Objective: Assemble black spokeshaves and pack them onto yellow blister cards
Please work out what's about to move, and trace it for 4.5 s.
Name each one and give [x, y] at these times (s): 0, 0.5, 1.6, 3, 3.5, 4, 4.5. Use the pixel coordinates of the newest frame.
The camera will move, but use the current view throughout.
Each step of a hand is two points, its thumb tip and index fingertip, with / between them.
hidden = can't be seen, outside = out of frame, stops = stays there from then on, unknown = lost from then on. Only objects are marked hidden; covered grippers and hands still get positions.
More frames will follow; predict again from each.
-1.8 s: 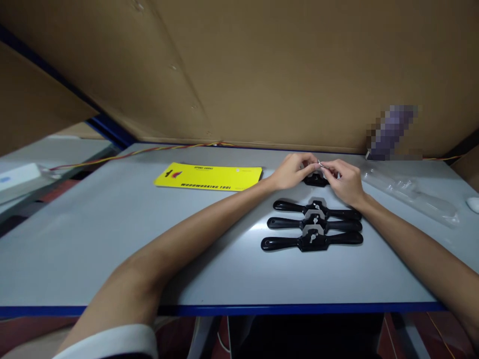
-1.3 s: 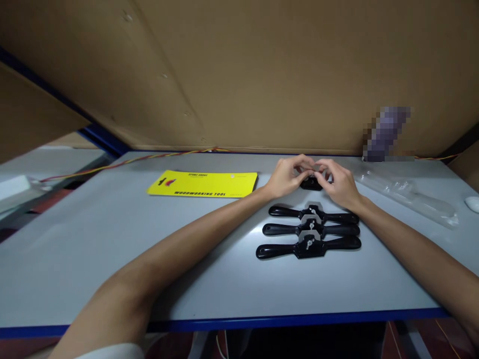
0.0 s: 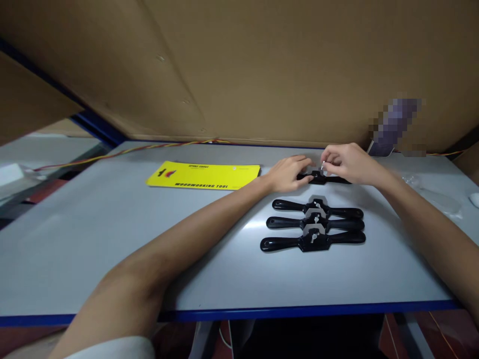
small silver thumbscrew: [323, 168] [315, 173] [315, 174] hidden hidden hidden hidden
right hand: [324, 168]/[321, 169] [320, 173]/[317, 175] [319, 180]/[324, 187] [318, 171]/[318, 176] [315, 169]/[318, 170] [314, 176]/[320, 178] [309, 172]/[314, 171]

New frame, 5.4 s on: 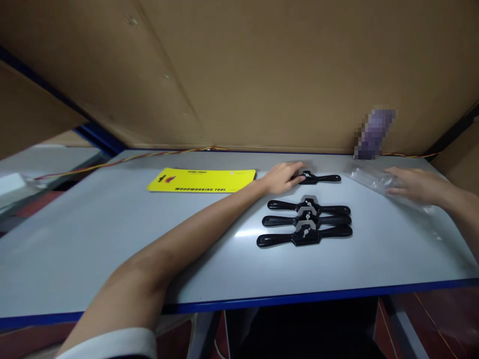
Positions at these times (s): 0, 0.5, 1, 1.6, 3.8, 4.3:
clear plastic blister: [397, 185] [307, 163] [306, 175] [305, 174] [313, 176] [314, 177]
yellow backing card: [202, 181] [202, 181] [202, 181] [202, 181] [207, 162] [226, 168]
left hand: [304, 178]/[305, 171] [272, 136]/[281, 133] [284, 187]/[296, 176] [279, 181]/[298, 174] [241, 150]/[234, 151] [282, 164]/[272, 164]
right hand: [386, 188]/[384, 173] [328, 177]/[332, 160] [320, 184]/[310, 164] [323, 179]/[313, 175] [339, 172]/[339, 169] [341, 171]/[340, 169]

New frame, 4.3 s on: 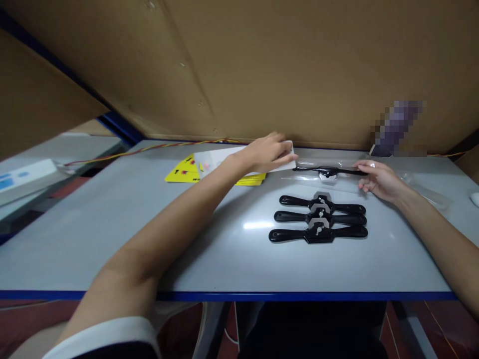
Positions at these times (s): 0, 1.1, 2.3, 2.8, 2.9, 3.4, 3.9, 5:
black spokeshave: [328, 172] [331, 172] hidden [321, 155] [313, 157] stops
black spokeshave: [322, 202] [322, 202] [322, 202] [322, 202] [322, 202] [322, 202] [326, 196] [332, 180]
clear plastic blister: [328, 174] [331, 175] hidden [321, 154] [313, 156] stops
clear plastic blister: hidden hidden hidden hidden hidden [392, 176] [327, 185] [331, 182]
yellow backing card: [239, 161] [246, 171] [319, 168] [317, 159] [308, 160] [312, 158] stops
left hand: [294, 159]/[284, 159] [282, 162]/[289, 159] [389, 157]/[387, 156] [294, 142]/[299, 135] [266, 148]/[269, 148] [270, 198]/[277, 199] [297, 188]/[301, 188] unknown
right hand: [356, 169]/[355, 167] [356, 164]/[365, 162] [349, 170]/[346, 164] [346, 171]/[330, 166] [340, 174]/[323, 167] [400, 186]/[402, 164] [337, 189]/[330, 177] [340, 185]/[332, 177]

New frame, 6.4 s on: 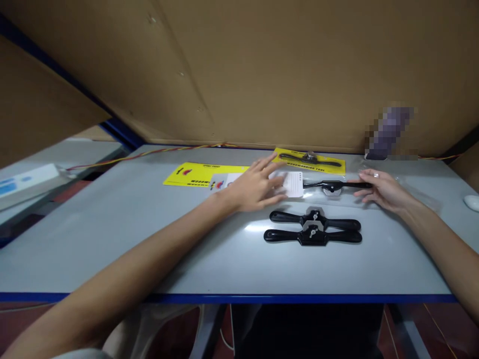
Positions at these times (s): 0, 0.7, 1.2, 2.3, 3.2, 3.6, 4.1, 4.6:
clear plastic blister: [333, 188] [337, 185] [339, 188] [339, 186] [339, 190] [329, 190] [335, 180] [343, 184]
yellow backing card: [256, 183] [244, 182] [247, 186] [247, 191] [253, 190] [260, 190] [267, 174] [283, 179]
left hand: [284, 193]/[276, 188] [281, 191]/[281, 167] [281, 197]/[287, 174] [280, 200]/[285, 180] [282, 206]/[291, 179] [294, 195]/[298, 174] [238, 142]/[243, 155] [239, 137]/[262, 145]
right hand: [356, 176]/[362, 176] [361, 173]/[367, 172] [361, 174]/[367, 173] [361, 172]/[369, 171] [359, 174]/[367, 173] [353, 175]/[360, 173] [362, 167]/[364, 166] [353, 165]/[347, 170]

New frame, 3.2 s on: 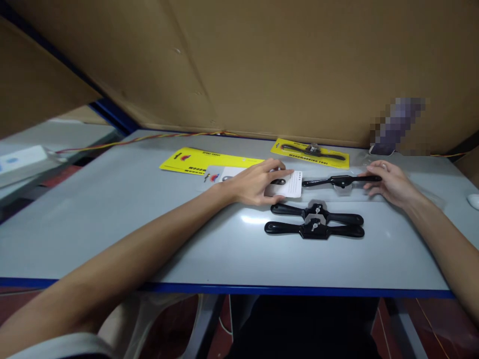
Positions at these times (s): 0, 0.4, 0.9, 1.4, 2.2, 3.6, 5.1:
black spokeshave: [341, 181] [331, 181] [339, 171] [341, 175] hidden [310, 166] [310, 166]
black spokeshave: [317, 213] [317, 213] [317, 213] [317, 213] [317, 213] [317, 213] [330, 166]
clear plastic blister: [341, 184] [332, 184] [339, 174] [347, 178] hidden [310, 166] [310, 166]
clear plastic blister: hidden hidden hidden hidden hidden [389, 174] [324, 160]
yellow backing card: [253, 181] [261, 181] [268, 165] [286, 171] [301, 176] [309, 170] [309, 170]
left hand: [283, 198]/[293, 172] [296, 188]/[300, 166] [238, 130]/[244, 145] [240, 123]/[264, 134] [255, 135]/[277, 146] [282, 191]/[264, 195] [261, 149]/[271, 145]
right hand: [363, 169]/[371, 167] [357, 169]/[364, 168] [367, 161]/[369, 160] [358, 159]/[351, 163] [349, 177]/[345, 168] [375, 177]/[385, 170] [345, 181]/[339, 163]

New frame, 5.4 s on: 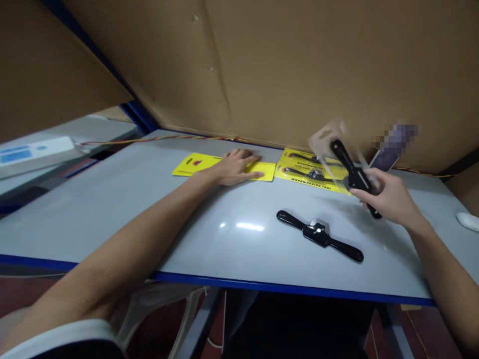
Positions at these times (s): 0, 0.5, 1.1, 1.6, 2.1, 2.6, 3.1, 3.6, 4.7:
black spokeshave: [356, 178] [341, 200] [333, 198] [333, 194] [335, 194] [336, 194] [346, 200] hidden [316, 163]
clear plastic blister: [347, 165] [341, 202] [334, 202] [333, 198] [335, 197] [335, 198] [347, 203] hidden [317, 161]
clear plastic blister: hidden hidden hidden [413, 208] [413, 208] [413, 208] [413, 208] [413, 208] [391, 185]
yellow backing card: [223, 168] [222, 166] [256, 163] [248, 180] [246, 186] [249, 188] [297, 192] [323, 182] [313, 165]
left hand: [261, 171]/[259, 157] [264, 175]/[254, 158] [268, 164]/[266, 163] [293, 194]/[289, 182] [290, 193]/[288, 182] [292, 191]/[293, 181] [337, 191]/[345, 179] [307, 155]/[312, 150] [285, 218]/[291, 209]
right hand: [349, 189]/[352, 181] [353, 183]/[351, 185] [355, 195]/[360, 196] [352, 192]/[359, 188] [352, 190]/[359, 188] [353, 190]/[360, 187] [342, 180]/[335, 186] [354, 187]/[355, 184] [384, 187]/[392, 178]

